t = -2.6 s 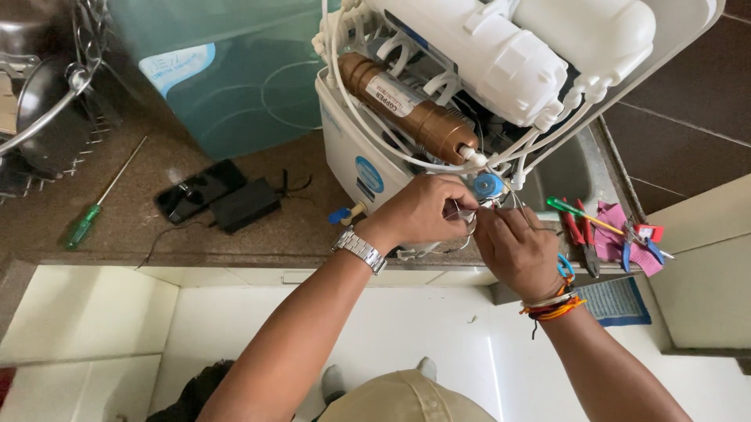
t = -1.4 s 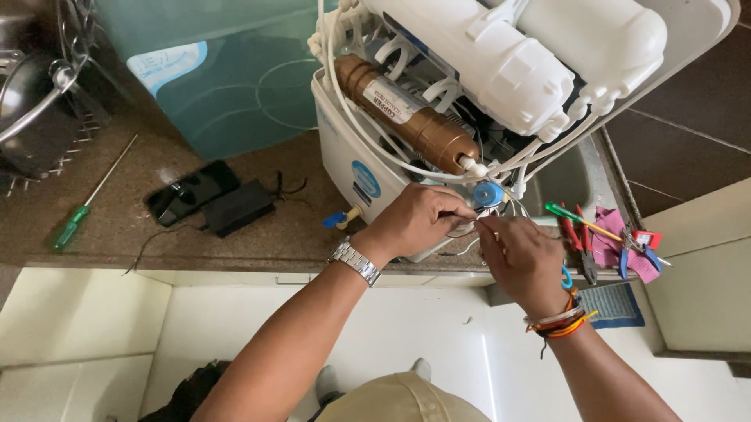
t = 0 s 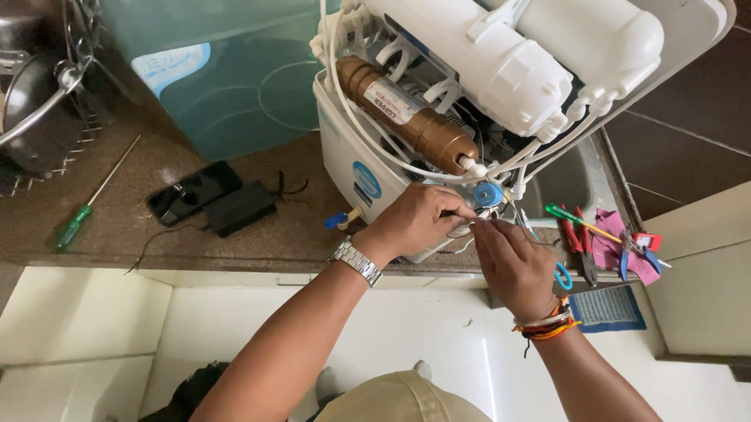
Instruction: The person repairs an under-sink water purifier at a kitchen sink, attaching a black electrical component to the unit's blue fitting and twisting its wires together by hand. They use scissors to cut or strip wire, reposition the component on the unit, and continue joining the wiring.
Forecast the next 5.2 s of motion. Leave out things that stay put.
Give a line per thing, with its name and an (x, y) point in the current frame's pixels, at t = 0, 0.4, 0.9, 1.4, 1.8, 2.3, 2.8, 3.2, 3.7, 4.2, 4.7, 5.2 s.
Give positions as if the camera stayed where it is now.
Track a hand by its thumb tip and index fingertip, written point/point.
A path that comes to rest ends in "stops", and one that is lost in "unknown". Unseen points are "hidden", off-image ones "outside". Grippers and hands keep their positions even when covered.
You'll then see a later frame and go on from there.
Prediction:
black electrical tape roll: hidden hidden hidden hidden hidden (502, 256) (502, 256) (502, 256) (502, 256) (495, 256) (511, 266) (478, 244)
thin red and white wires with connector: (472, 227) (474, 228) (472, 228) (473, 226) (470, 230) (475, 226) (470, 234) (467, 235) (453, 251) (450, 242) (447, 248) (442, 252)
left hand: (463, 221)/(474, 215) (464, 222)/(473, 216) (460, 221)/(472, 215) (461, 222)/(467, 217) (459, 226)/(470, 220) (469, 234)/(475, 212) (477, 231)/(465, 218) (467, 225)/(458, 225) (454, 228)/(454, 234) (453, 234)/(451, 231) (450, 238)/(454, 233) (451, 239)/(448, 228)
right hand: (480, 230)/(488, 219) (495, 223)/(481, 228) (479, 232)/(483, 226) (475, 235)/(491, 219) (477, 228)/(483, 226) (489, 224)/(475, 226) (478, 253)/(467, 255) (492, 277)/(484, 281) (515, 287)/(516, 281) (493, 261)/(499, 255) (526, 266)/(509, 271) (485, 241)/(484, 252)

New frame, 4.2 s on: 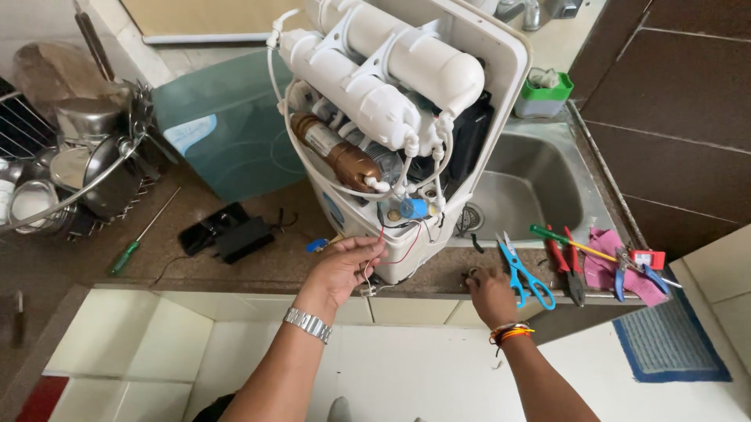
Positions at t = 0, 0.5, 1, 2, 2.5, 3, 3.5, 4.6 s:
black electrical tape roll: (472, 278) (426, 270) (387, 250) (380, 246) (376, 241) (372, 237) (379, 242) (386, 238)
thin red and white wires with connector: (378, 253) (373, 258) (365, 261) (368, 258) (372, 280) (372, 254) (365, 258) (369, 264)
left hand: (377, 245)/(380, 244) (372, 249)/(380, 245) (369, 248)/(372, 240) (362, 249)/(370, 246) (369, 250)/(368, 255) (369, 245)/(367, 248) (367, 243)/(370, 236) (372, 242)/(378, 242)
right hand: (469, 282)/(477, 276) (438, 269)/(428, 276) (387, 245)/(400, 258) (382, 258)/(384, 247) (340, 231)/(369, 218) (375, 259)/(384, 238) (370, 252)/(383, 239) (386, 238)/(390, 241)

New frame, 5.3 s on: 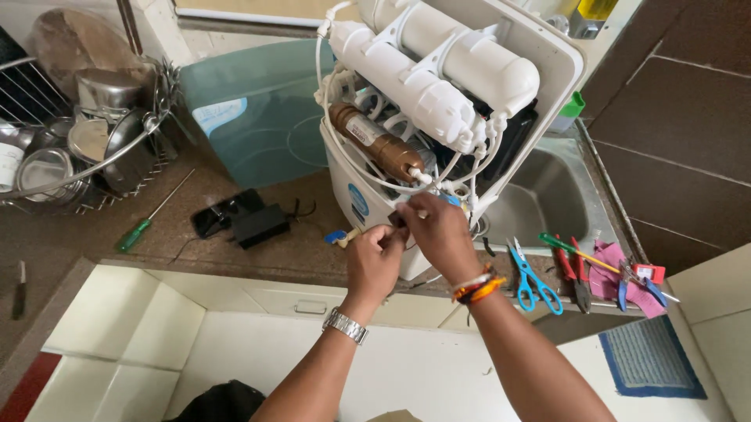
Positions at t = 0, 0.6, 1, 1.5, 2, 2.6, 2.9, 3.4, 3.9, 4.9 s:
black electrical tape roll: (398, 218) (411, 221) (420, 234) (432, 232) (413, 203) (419, 226) (421, 237) (422, 239) (422, 237) (442, 241)
thin red and white wires with connector: (406, 245) (389, 263) (403, 244) (410, 243) (416, 236) (418, 274) (415, 242) (415, 233) (411, 250) (421, 255)
left hand: (403, 229)/(403, 239) (408, 228)/(411, 232) (406, 224)/(404, 226) (414, 231)/(413, 235) (414, 242)/(412, 239) (405, 238)/(403, 233) (409, 233)/(406, 241) (410, 221)/(402, 228) (403, 227)/(402, 234) (424, 238)/(428, 236)
right hand: (401, 209)/(408, 203) (411, 240)/(423, 230) (414, 240)/(427, 238) (426, 237)/(437, 228) (405, 207)/(421, 193) (393, 217)/(400, 215) (431, 235)/(434, 228) (417, 249)/(429, 240) (421, 248)/(427, 250) (439, 253)/(445, 241)

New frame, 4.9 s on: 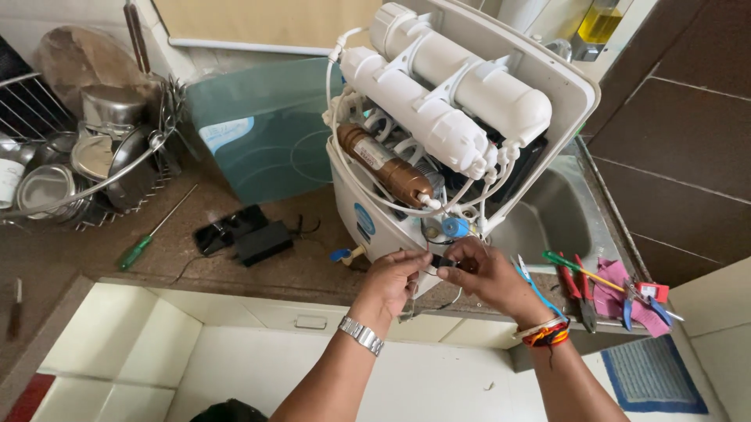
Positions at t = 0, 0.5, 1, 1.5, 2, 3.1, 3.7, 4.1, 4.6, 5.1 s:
black electrical tape roll: (445, 261) (439, 260) (438, 258) (429, 257) (436, 258) (427, 261) (433, 258) (432, 261) (443, 246) (445, 249)
blue-handled scissors: (534, 287) (534, 287) (534, 287) (534, 287) (534, 287) (534, 287) (523, 283) (521, 283) (512, 335) (460, 354)
left hand: (425, 257)/(429, 255) (421, 246)/(433, 256) (419, 255)/(423, 254) (407, 245)/(420, 256) (419, 256)/(424, 258) (419, 261)/(415, 261) (418, 255)/(422, 260) (416, 254)/(423, 256) (431, 249)/(444, 249) (446, 255)/(442, 240)
right hand: (441, 273)/(447, 261) (436, 274)/(442, 266) (438, 270)/(441, 262) (434, 269)/(437, 262) (441, 269)/(447, 265) (533, 326)/(547, 317) (520, 303)/(539, 301) (518, 304)/(542, 306) (528, 357)/(514, 357) (468, 404)/(469, 396)

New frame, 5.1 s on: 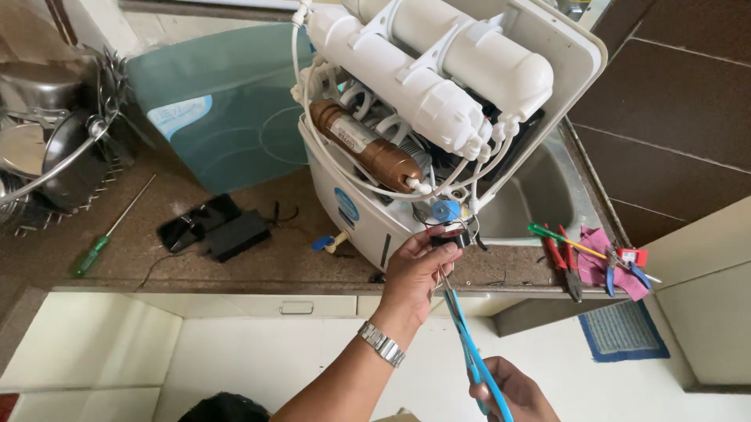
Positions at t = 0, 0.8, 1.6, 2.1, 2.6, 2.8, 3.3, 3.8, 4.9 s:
black electrical tape roll: (451, 239) (456, 222) (460, 225) (459, 233) (461, 246) (459, 245) (461, 258) (543, 289) (488, 278)
blue-handled scissors: (467, 342) (468, 326) (458, 301) (481, 358) (537, 273) (532, 268) (536, 280) stops
thin red and white wires with connector: (444, 268) (439, 264) (442, 266) (443, 263) (443, 267) (438, 264) (430, 259) (422, 247) (417, 272)
left hand: (453, 246)/(446, 229) (446, 227)/(447, 225) (450, 231)/(451, 225) (451, 239)/(444, 230) (451, 250)/(445, 233) (449, 250)/(446, 234) (447, 262)/(445, 242) (418, 241)/(426, 253) (409, 240)/(414, 253)
right hand: (477, 389)/(475, 379) (469, 362)/(475, 357) (450, 332)/(458, 335) (485, 399)/(502, 399) (531, 286)/(556, 290) (518, 285)/(540, 291) (460, 274)/(462, 246) (543, 295)/(549, 284) (486, 277)/(484, 273)

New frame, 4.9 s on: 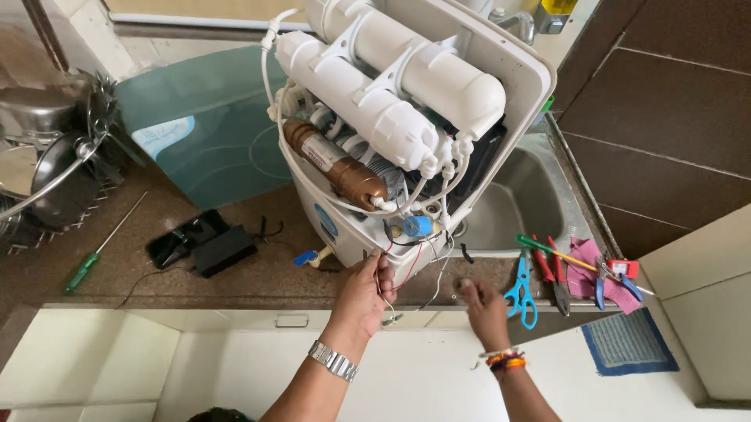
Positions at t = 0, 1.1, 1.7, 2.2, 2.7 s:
thin red and white wires with connector: (385, 282) (374, 284) (360, 292) (376, 292) (409, 273)
left hand: (377, 250)/(382, 263) (378, 357)/(378, 350) (342, 333)/(348, 345) (359, 342)/(350, 323) (552, 294)/(547, 267)
right hand: (465, 286)/(464, 282) (392, 387)/(406, 341) (493, 306)/(491, 302) (476, 224)/(458, 232) (525, 217)/(532, 196)

